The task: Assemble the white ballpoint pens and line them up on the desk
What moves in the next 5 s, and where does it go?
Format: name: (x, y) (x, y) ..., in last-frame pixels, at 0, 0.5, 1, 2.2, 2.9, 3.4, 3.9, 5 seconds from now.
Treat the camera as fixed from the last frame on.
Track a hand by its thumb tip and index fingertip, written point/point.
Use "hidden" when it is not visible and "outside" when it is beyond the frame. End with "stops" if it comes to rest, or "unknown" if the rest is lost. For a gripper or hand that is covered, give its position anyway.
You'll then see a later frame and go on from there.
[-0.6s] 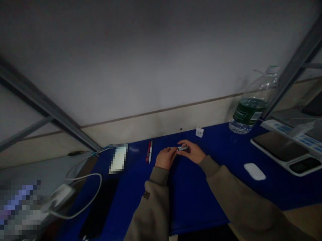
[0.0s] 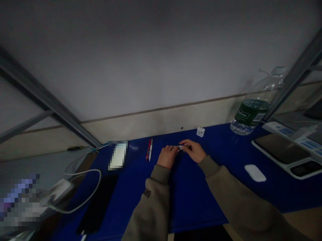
white ballpoint pen: (178, 147) (175, 148) (170, 145) (178, 149) (179, 149) stops
white pen barrel: (184, 147) (190, 140) (196, 139) (203, 139) stops
left hand: (178, 151)/(179, 149) (174, 149)/(176, 153) (170, 142)/(170, 154) (181, 153)/(183, 149) (179, 150)/(179, 150) stops
right hand: (183, 147)/(180, 145) (187, 142)/(186, 140) (192, 139)/(191, 137) (182, 147)/(178, 149) (186, 143)/(182, 142) (187, 144)/(183, 143) (188, 143)/(183, 141) (188, 143)/(183, 141)

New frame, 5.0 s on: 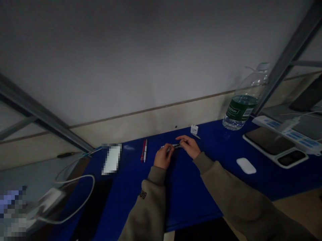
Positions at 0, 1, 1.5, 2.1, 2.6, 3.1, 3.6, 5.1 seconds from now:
white ballpoint pen: (174, 146) (167, 147) (167, 147) (166, 147) (169, 146) (167, 145) (167, 145) (170, 149)
white pen barrel: (196, 135) (196, 135) (196, 135) (196, 135) (196, 135) (196, 135) (194, 136) (184, 136)
left hand: (174, 150)/(174, 149) (169, 147)/(170, 148) (168, 146)/(169, 147) (166, 146)/(167, 146) (171, 150)/(172, 145) (169, 148)/(169, 145) (169, 147)/(169, 146) (172, 149)/(171, 151)
right hand: (181, 142)/(177, 140) (182, 137)/(184, 145) (180, 140)/(182, 146) (179, 143)/(178, 142) (179, 144)/(177, 142) (180, 141)/(179, 140) (193, 138)/(195, 136) (184, 138)/(184, 134)

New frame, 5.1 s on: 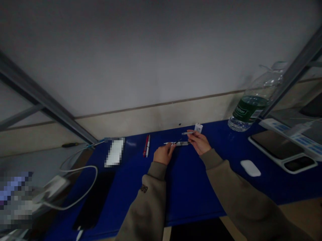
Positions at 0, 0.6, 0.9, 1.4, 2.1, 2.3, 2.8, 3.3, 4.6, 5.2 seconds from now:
white ballpoint pen: (173, 145) (175, 145) (176, 144) (177, 148) (177, 149) (177, 147) (176, 148) (178, 144) (156, 143) (151, 141)
white pen barrel: (189, 133) (188, 135) (183, 139) (181, 146) (180, 147) (180, 145) (180, 146) hidden hidden hidden
left hand: (176, 146)/(173, 147) (176, 146)/(174, 146) (177, 147)/(174, 148) (180, 150)/(178, 145) (181, 151)/(179, 147) (177, 148)/(176, 147) (180, 151)/(178, 146) (180, 149)/(178, 147) (157, 145)/(152, 147) (152, 143)/(147, 144)
right hand: (189, 135)/(189, 132) (190, 133)/(187, 132) (184, 138)/(182, 136) (180, 141)/(185, 149) (180, 143)/(177, 139) (179, 144)/(176, 139) (179, 145)/(176, 140) (179, 143)/(181, 146) (183, 139)/(182, 144) (184, 139)/(182, 144)

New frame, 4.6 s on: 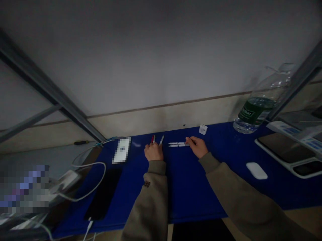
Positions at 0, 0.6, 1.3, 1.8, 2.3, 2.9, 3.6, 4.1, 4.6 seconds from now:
white ballpoint pen: (161, 142) (156, 140) (155, 141) (154, 145) stops
left hand: (161, 144)/(157, 146) (157, 142)/(152, 143) (155, 142)/(148, 141) (126, 167)/(114, 163) (123, 162)/(109, 157) (177, 143)/(179, 139) (182, 148)/(182, 145) (179, 145)/(179, 145) (181, 146)/(178, 146)
right hand: (187, 138)/(187, 144) (188, 138)/(187, 144) (188, 137)/(187, 143) (188, 139)/(187, 144) (188, 139)/(187, 144) (186, 145)/(185, 142) (184, 147)/(184, 146) (183, 147)/(179, 146) (185, 141)/(184, 145)

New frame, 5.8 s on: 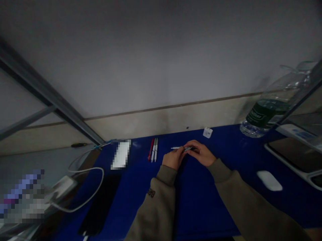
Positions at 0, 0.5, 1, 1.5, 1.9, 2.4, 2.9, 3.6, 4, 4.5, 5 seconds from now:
white pen barrel: (190, 148) (191, 146) (194, 141) (203, 141) (201, 142) (199, 143) hidden hidden hidden hidden hidden
left hand: (188, 154)/(185, 151) (187, 151)/(185, 151) (183, 148)/(179, 155) (183, 148)/(179, 155) (185, 150)/(180, 156) (190, 155)/(188, 151) (185, 149)/(184, 152) (183, 148)/(183, 149) (181, 147)/(182, 151) (180, 145)/(181, 150) (182, 146)/(183, 151)
right hand: (188, 151)/(185, 147) (190, 147)/(189, 145) (198, 139)/(195, 139) (205, 142)/(203, 140) (199, 140)/(196, 137) (187, 148)/(183, 152) (194, 142)/(188, 141) stops

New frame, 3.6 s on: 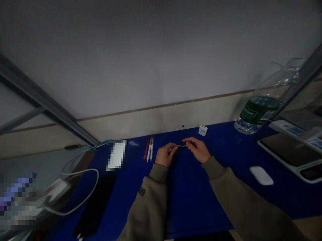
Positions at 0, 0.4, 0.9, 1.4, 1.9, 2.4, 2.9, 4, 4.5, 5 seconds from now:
white pen barrel: hidden hidden hidden hidden hidden hidden hidden (195, 140) (192, 138) (187, 142)
left hand: (178, 148)/(178, 148) (176, 146)/(176, 151) (174, 144)/(176, 149) (177, 146)/(177, 151) (177, 147)/(178, 152) (178, 148)/(178, 151) (182, 152)/(181, 152) (179, 147)/(175, 153) stops
right hand: (187, 143)/(183, 142) (188, 142)/(184, 141) (187, 142)/(183, 143) (188, 143)/(184, 142) (188, 143)/(184, 142) (188, 143)/(184, 142) (189, 143)/(184, 142) (193, 139)/(195, 138) (192, 138)/(191, 136) (191, 138)/(188, 139)

